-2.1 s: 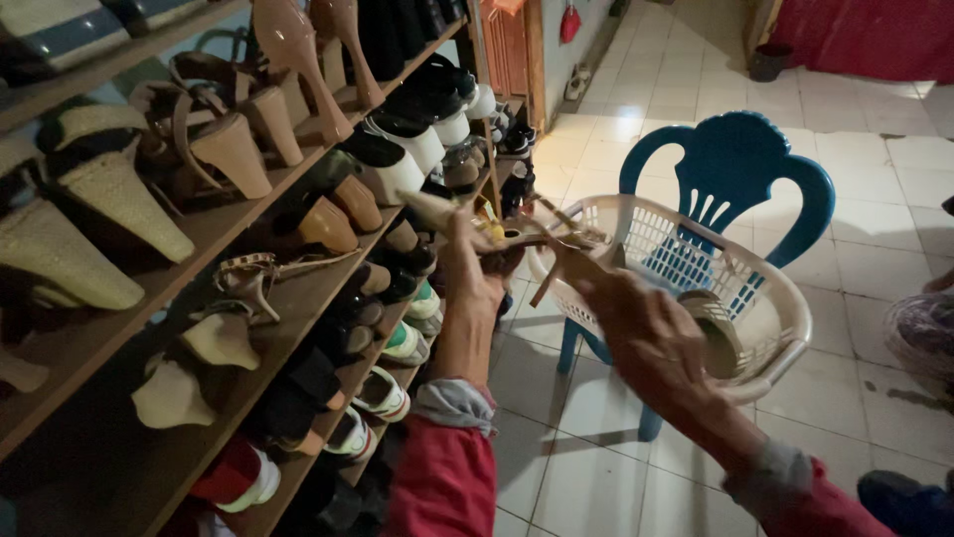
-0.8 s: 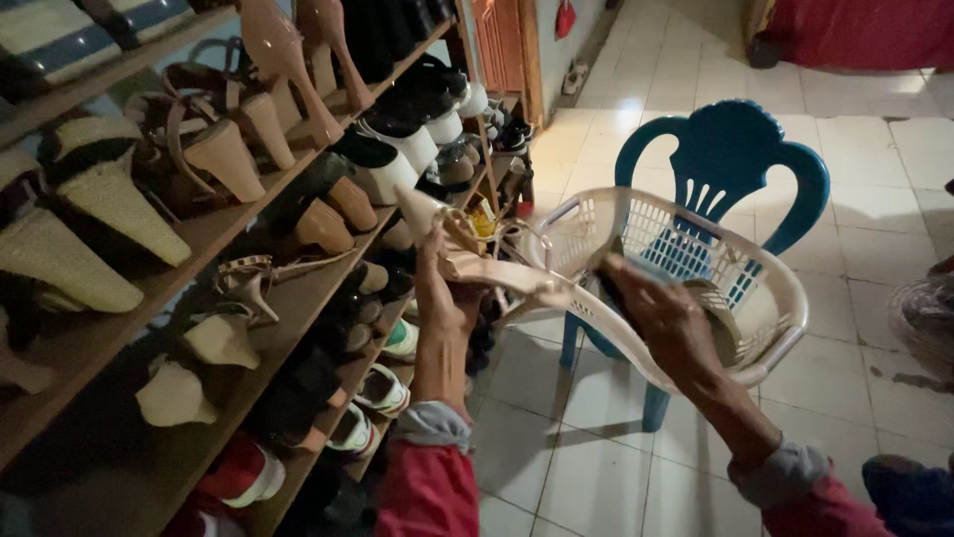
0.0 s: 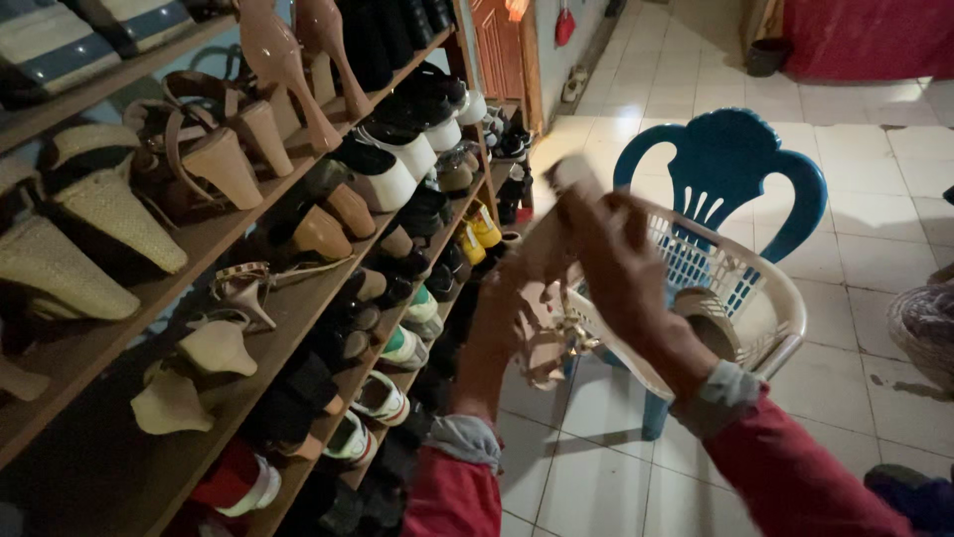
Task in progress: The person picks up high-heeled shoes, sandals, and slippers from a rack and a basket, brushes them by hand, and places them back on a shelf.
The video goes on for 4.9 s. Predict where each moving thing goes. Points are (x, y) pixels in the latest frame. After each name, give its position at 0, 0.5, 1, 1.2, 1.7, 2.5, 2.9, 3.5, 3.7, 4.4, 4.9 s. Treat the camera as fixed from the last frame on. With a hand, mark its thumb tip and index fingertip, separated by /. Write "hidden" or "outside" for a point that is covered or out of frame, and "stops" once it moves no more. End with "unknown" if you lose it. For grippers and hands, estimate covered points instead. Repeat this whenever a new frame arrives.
studded beige stiletto: (543, 306) (493, 261) (498, 248) (519, 236) (525, 236) (484, 240) (443, 229) (435, 243) (427, 248) (399, 298) (335, 375)
wooden shoe brush: (575, 185) (539, 294) (533, 295) (526, 273) (527, 266) (564, 283) (560, 336) (585, 254) (527, 275) (543, 315) (404, 335)
left hand: (498, 254)/(510, 252) (456, 238)/(485, 231) (446, 232)/(484, 223) (474, 234)/(508, 231) (485, 225)/(511, 239) (445, 221)/(477, 221) (390, 216)/(417, 209) (392, 221)/(423, 204) (374, 220)/(407, 201) (329, 283)/(363, 253) (246, 383)/(284, 338)
right hand: (586, 247)/(577, 220) (577, 297)/(545, 289) (544, 339)/(525, 311) (534, 298)/(522, 258) (531, 282)/(529, 258) (593, 287)/(538, 279) (575, 356)/(549, 327) (591, 317)/(587, 287) (558, 311)/(546, 287) (540, 355)/(528, 332) (392, 439)/(390, 367)

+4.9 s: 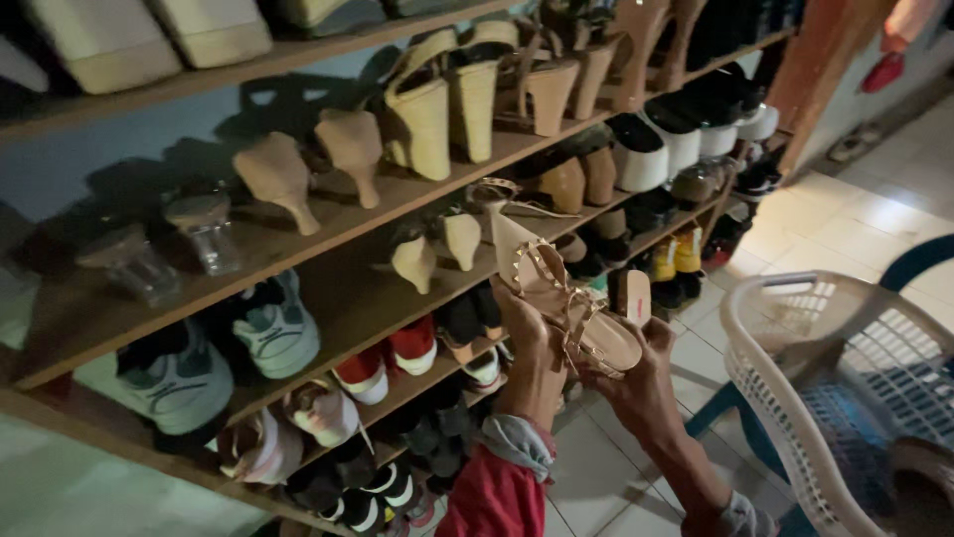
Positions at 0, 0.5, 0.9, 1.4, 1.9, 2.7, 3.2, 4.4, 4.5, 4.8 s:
studded beige stiletto: (563, 298) (515, 284) (587, 258) (552, 237) (456, 232) (441, 238) (443, 235) (433, 240) (440, 238) (465, 213)
wooden shoe brush: (635, 298) (584, 309) (663, 244) (619, 218) (497, 198) (467, 217) hidden hidden hidden hidden
cream low-heeled sandal: (413, 258) (413, 258) (425, 260) (421, 263) (370, 283) (357, 294) (357, 295) (347, 295) (346, 294) (351, 288)
cream low-heeled sandal: (461, 237) (461, 237) (476, 239) (458, 237) (409, 256) (412, 265) (410, 267) (399, 265) (401, 263) (399, 255)
left hand: (497, 268)/(536, 250) (475, 268)/(506, 268) (486, 258)/(465, 229) (474, 255)/(462, 228) (408, 249)/(394, 213) (399, 271)/(389, 234) (398, 270)/(385, 233) (383, 274)/(375, 239) (385, 276)/(372, 235) (391, 266)/(376, 232)
right hand: (577, 375)/(608, 318) (573, 317)/(580, 295) (613, 268)/(624, 270) (585, 248)/(588, 244) (471, 248)/(476, 224) (447, 255)/(453, 205) (475, 244)/(472, 212) (430, 251)/(434, 231) (439, 250)/(442, 229) (471, 227)/(478, 201)

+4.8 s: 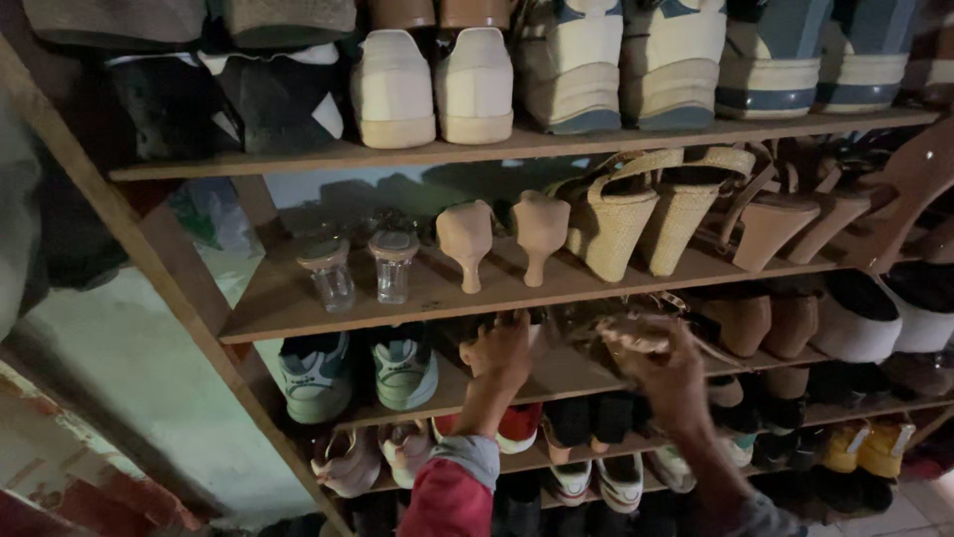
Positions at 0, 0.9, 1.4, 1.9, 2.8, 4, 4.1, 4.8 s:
studded beige stiletto: (619, 334) (593, 311) (595, 305) (530, 244) (336, 172) (216, 205) (223, 216) (229, 239)
cream low-heeled sandal: (477, 348) (473, 320) (468, 315) (456, 314) stops
cream low-heeled sandal: (532, 331) hidden hidden (561, 325) stops
left hand: (522, 351)/(519, 311) (507, 342)/(499, 299) (485, 333)/(485, 309) (363, 269)/(366, 255) (283, 211)/(319, 213) (324, 274)/(322, 264) (329, 274)/(325, 263) (486, 295)/(483, 272)
right hand: (621, 353)/(638, 325) (640, 313)/(649, 279) (628, 300)/(645, 269) (598, 268)/(605, 255) (337, 176)/(371, 161) (189, 234)/(224, 211) (212, 251)/(235, 201) (627, 336)/(650, 315)

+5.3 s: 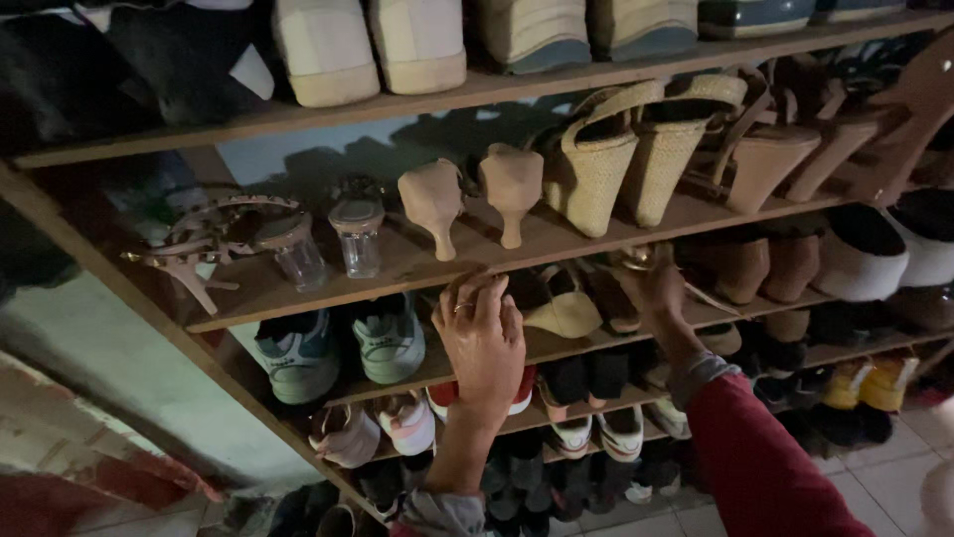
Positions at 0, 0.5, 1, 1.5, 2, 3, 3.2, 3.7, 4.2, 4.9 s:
studded beige stiletto: (634, 264) (668, 266) (583, 278) (478, 155) (383, 163) (259, 171) (270, 179) (244, 184) (213, 192) (237, 185)
clear block-heeled sandal: (294, 251) (294, 251) (294, 251) (329, 209) (314, 228) hidden hidden (313, 229) (313, 229) (318, 241)
clear block-heeled sandal: (358, 236) (358, 236) (358, 236) (358, 236) (352, 225) (229, 226) (229, 226) (229, 226) (256, 236) (287, 247)
left hand: (505, 295)/(504, 276) (528, 277)/(529, 255) (324, 253)/(295, 216) (326, 198)/(324, 204) (340, 230)/(285, 192) (168, 227)/(154, 204) (172, 233)/(157, 192) (146, 246)/(118, 192) (170, 236)/(132, 184) (244, 238)/(230, 233)
right hand: (624, 264)/(652, 239) (659, 283)/(697, 254) (586, 287)/(617, 229) (389, 200)/(444, 149) (275, 205)/(311, 161) (181, 188)/(218, 179) (257, 155)/(259, 193) (223, 230)/(217, 192) (302, 230)/(296, 180) (294, 156)/(295, 148)

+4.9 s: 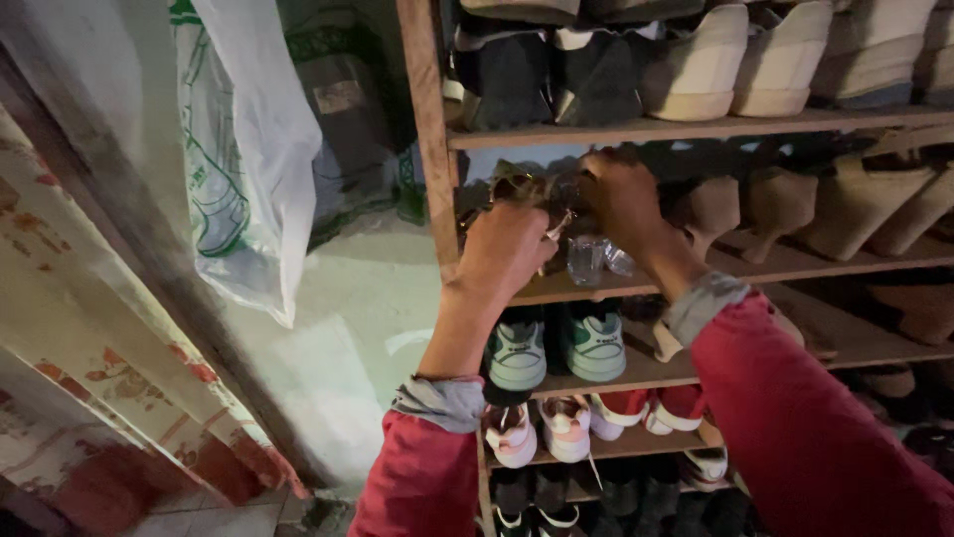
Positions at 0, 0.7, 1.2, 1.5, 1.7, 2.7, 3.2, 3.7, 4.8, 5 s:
studded beige stiletto: (522, 201) (501, 199) (496, 205) stops
cream low-heeled sandal: (666, 337) (666, 337) (666, 337) (666, 337) (666, 337) (666, 337) (662, 344) (663, 346) (862, 300) (823, 178)
cream low-heeled sandal: (761, 335) (761, 335) (761, 335) (761, 335) (761, 335) (761, 335) (745, 361) (725, 354) outside outside
clear block-heeled sandal: (586, 257) (576, 266) (578, 272) (578, 270) (576, 270) (551, 279) (540, 282) stops
clear block-heeled sandal: (619, 257) (606, 261) (604, 263) (606, 265) (604, 267) (709, 238) (789, 216) stops
left hand: (551, 247)/(533, 241) (579, 251)/(582, 211) (569, 257)/(575, 256) (572, 258)/(576, 256) (571, 257)/(578, 253) (635, 268)/(650, 252) (687, 369)/(686, 339) (679, 367)/(658, 323) outside/(872, 228) (939, 228)/(820, 95)
right hand: (585, 181)/(583, 175) (626, 230)/(630, 220) (609, 258)/(612, 239) (612, 250)/(622, 249) (606, 250)/(607, 226) (705, 279)/(690, 259) (769, 371)/(775, 348) (700, 377)/(709, 363) outside outside

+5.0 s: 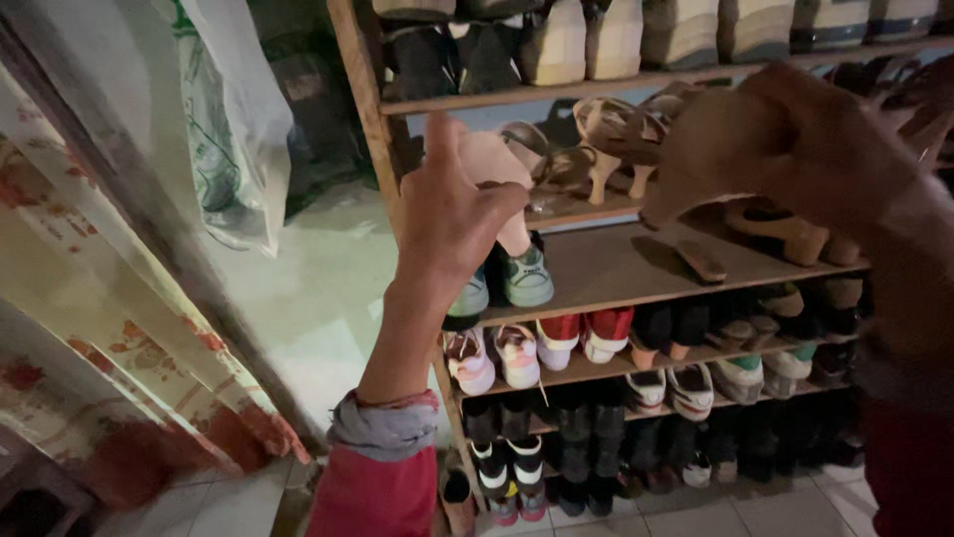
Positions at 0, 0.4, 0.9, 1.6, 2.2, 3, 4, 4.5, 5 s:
cream low-heeled sandal: (495, 167) (461, 131) (459, 133) (446, 140) (432, 136) (443, 146) (447, 150) (443, 153) (440, 144)
cream low-heeled sandal: (698, 149) (641, 89) (605, 113) (562, 109) (542, 128) (486, 127) (496, 129) (498, 126) (510, 125)
left hand: (519, 184)/(467, 127) (481, 151)/(426, 114) (477, 163)/(424, 123) (462, 149)/(416, 135) (458, 137)/(409, 135) (467, 166)/(398, 126) (474, 161)/(430, 155) (465, 168)/(424, 159) (461, 167)/(420, 135)
right hand: (719, 179)/(741, 106) (641, 142)/(663, 82) (595, 168)/(608, 119) (549, 155)/(589, 112) (549, 145)/(591, 129) (505, 159)/(556, 121) (501, 159)/(527, 139) (516, 141)/(527, 129) (518, 160)/(544, 154)

